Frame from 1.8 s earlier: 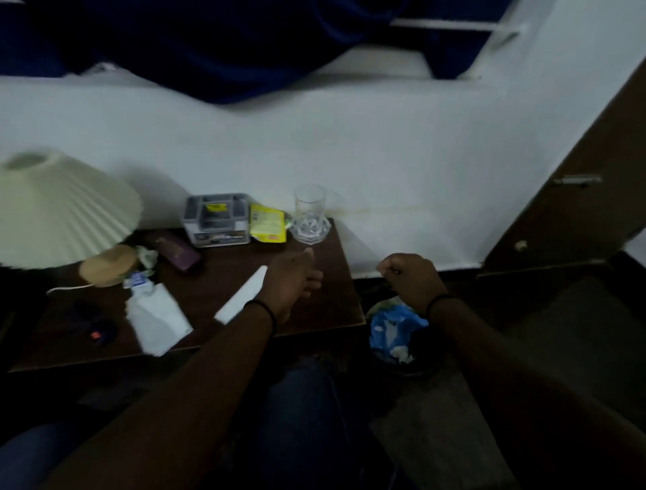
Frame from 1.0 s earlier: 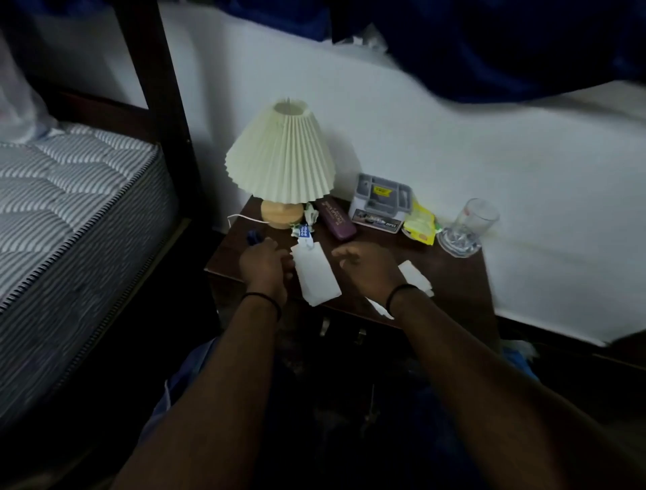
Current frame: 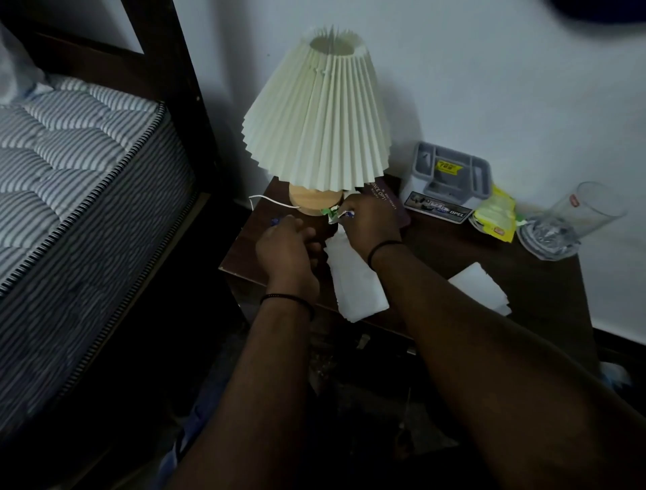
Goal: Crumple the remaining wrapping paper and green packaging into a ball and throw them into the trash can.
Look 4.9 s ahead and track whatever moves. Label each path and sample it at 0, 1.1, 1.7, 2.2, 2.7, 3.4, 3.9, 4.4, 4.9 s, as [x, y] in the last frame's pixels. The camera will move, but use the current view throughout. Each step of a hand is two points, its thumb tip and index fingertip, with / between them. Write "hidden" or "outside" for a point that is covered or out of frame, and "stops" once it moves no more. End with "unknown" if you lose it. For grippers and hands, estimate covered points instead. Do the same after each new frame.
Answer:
crumpled green, white and blue wrappers: [337, 213] [328, 231] [327, 230] [376, 256] [380, 264] [454, 326] [530, 319] [432, 263] [423, 247]
left hand: [293, 222]/[304, 223] [319, 235]/[319, 229] [317, 233]/[314, 226] [373, 263]/[381, 254] [374, 262]/[382, 258] [441, 270]/[478, 315] [541, 296]/[558, 320] [430, 258]/[439, 253] [420, 240]/[426, 233]
right hand: [349, 212]/[342, 211] [371, 218]/[354, 212] [369, 213]/[364, 219] [393, 267]/[384, 252] [392, 274]/[389, 244] [486, 338]/[456, 316] [548, 344]/[543, 323] [497, 265]/[485, 252] [489, 245]/[486, 226]

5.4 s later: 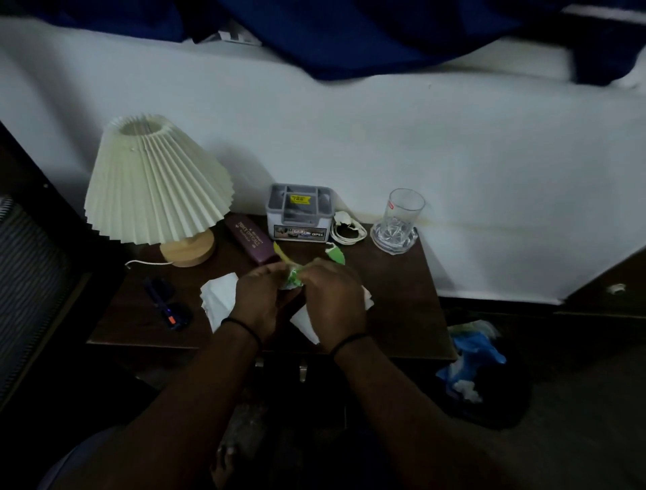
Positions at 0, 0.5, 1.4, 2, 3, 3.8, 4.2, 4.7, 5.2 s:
yellow packet: [285, 258] [274, 270] [294, 252] [386, 242] [520, 314] [448, 379] stops
green and white wrapper: [335, 254] [335, 254] [326, 266] [431, 267] [555, 340] hidden hidden hidden hidden
left hand: [286, 274]/[294, 269] [280, 272]/[278, 268] [303, 261]/[303, 253] [402, 260]/[405, 249] [488, 318]/[491, 320] [451, 291]/[459, 293] [312, 270]/[320, 277] [264, 264]/[271, 261] [258, 254]/[265, 251]
right hand: [309, 280]/[300, 282] [311, 283]/[300, 280] [322, 266]/[322, 256] [418, 273]/[431, 254] [542, 340]/[545, 340] [502, 329]/[497, 323] [427, 289]/[417, 291] [347, 253]/[345, 238] [345, 240]/[341, 233]

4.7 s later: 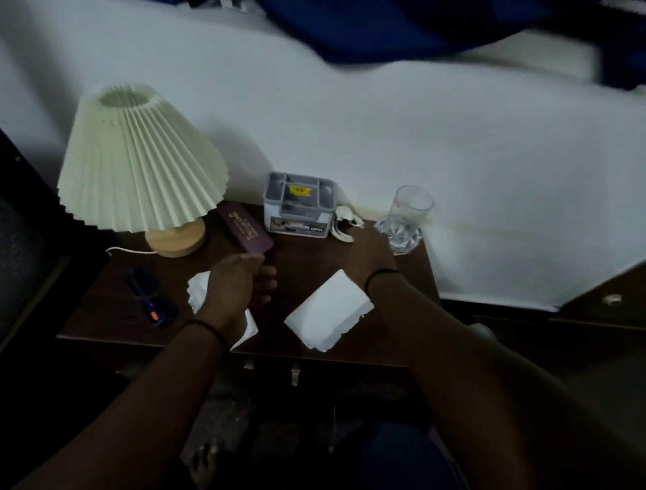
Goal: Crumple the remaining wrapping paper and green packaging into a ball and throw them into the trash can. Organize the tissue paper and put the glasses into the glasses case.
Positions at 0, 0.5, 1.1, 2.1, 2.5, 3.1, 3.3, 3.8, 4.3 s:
green and white wrapper: [344, 214] [342, 213] [323, 268] [291, 277] [302, 298] [459, 310] [530, 328] hidden hidden
left hand: [259, 260]/[267, 257] [252, 248]/[260, 246] [297, 264]/[293, 246] [289, 277]/[294, 275] [298, 297]/[306, 290] [433, 319]/[440, 314] [465, 324]/[472, 329] [474, 309]/[478, 316] [334, 291]/[344, 298]
right hand: [349, 252]/[346, 235] [346, 237]/[342, 229] [323, 277]/[337, 261] [299, 280]/[291, 271] [309, 296]/[302, 283] [470, 320]/[461, 312] [538, 334]/[531, 329] [521, 368]/[514, 354] [450, 304]/[437, 305]

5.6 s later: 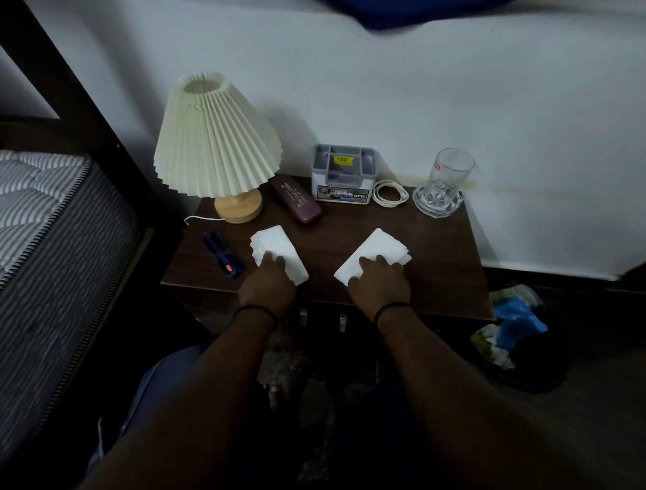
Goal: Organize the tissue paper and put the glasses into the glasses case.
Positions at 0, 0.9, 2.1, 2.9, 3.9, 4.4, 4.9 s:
folded white tissue paper: [373, 256] [359, 253] [360, 253] [362, 241] stops
maroon glasses case: [296, 199] [296, 199] [296, 199] [296, 199] [294, 196] [301, 227] [310, 232]
left hand: [290, 281]/[280, 259] [304, 276]/[282, 264] [284, 277]/[277, 255] [284, 261]/[274, 248] [272, 233]/[270, 235] [298, 220]/[307, 232] [310, 226]/[317, 234]
right hand: [353, 278]/[361, 267] [351, 278]/[351, 269] [354, 292]/[360, 262] [352, 277]/[358, 256] [296, 214]/[307, 196] [313, 247]/[317, 231] [317, 243]/[321, 234]

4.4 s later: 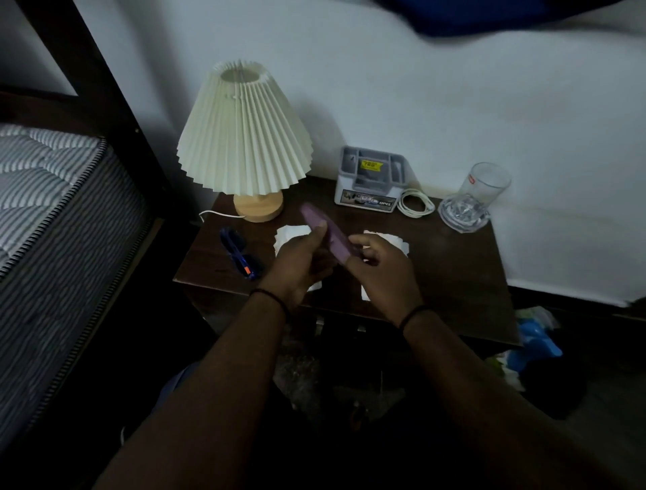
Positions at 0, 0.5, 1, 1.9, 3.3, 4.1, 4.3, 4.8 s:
maroon glasses case: [328, 232] [340, 240] [336, 244] [346, 261] [171, 255] [256, 258] [301, 269] [330, 254]
blue-framed glasses: [239, 253] [239, 253] [239, 253] [239, 253] [231, 241] [343, 261] [324, 255] [312, 262]
left hand: [327, 226]/[334, 238] [341, 233]/[346, 242] [334, 230]/[339, 246] [318, 235]/[334, 243] [120, 248]/[148, 251] [219, 240]/[239, 240] [273, 251]/[306, 250] [292, 247]/[336, 251]
right hand: [342, 256]/[346, 239] [349, 253]/[352, 243] [355, 239]/[359, 254] [383, 246]/[370, 266] [242, 260]/[250, 254] [356, 282]/[361, 292] [342, 285]/[351, 292] [319, 293]/[329, 285]

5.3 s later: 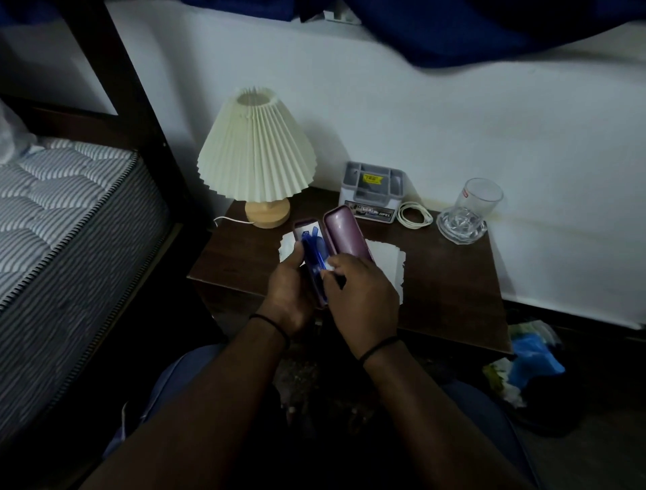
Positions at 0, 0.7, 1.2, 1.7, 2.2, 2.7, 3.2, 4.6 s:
maroon glasses case: [332, 248] [344, 250] [341, 252] [344, 254] [346, 256] [348, 259] [343, 259] [329, 266]
blue-framed glasses: [317, 258] [329, 254] [329, 261] [331, 262] [333, 265] [334, 266] [327, 262] hidden
left hand: [304, 243]/[332, 252] [320, 248]/[345, 259] [316, 245]/[339, 254] [317, 247]/[339, 255] [320, 247]/[341, 256] [321, 249]/[342, 257] [314, 243]/[340, 249] [326, 245]/[327, 247]
right hand: [328, 271]/[329, 265] [330, 268]/[339, 262] [343, 262]/[345, 268] [341, 264]/[344, 265] [342, 262]/[342, 263] [343, 264]/[347, 260] [387, 244]/[383, 237] [329, 276]/[330, 278]

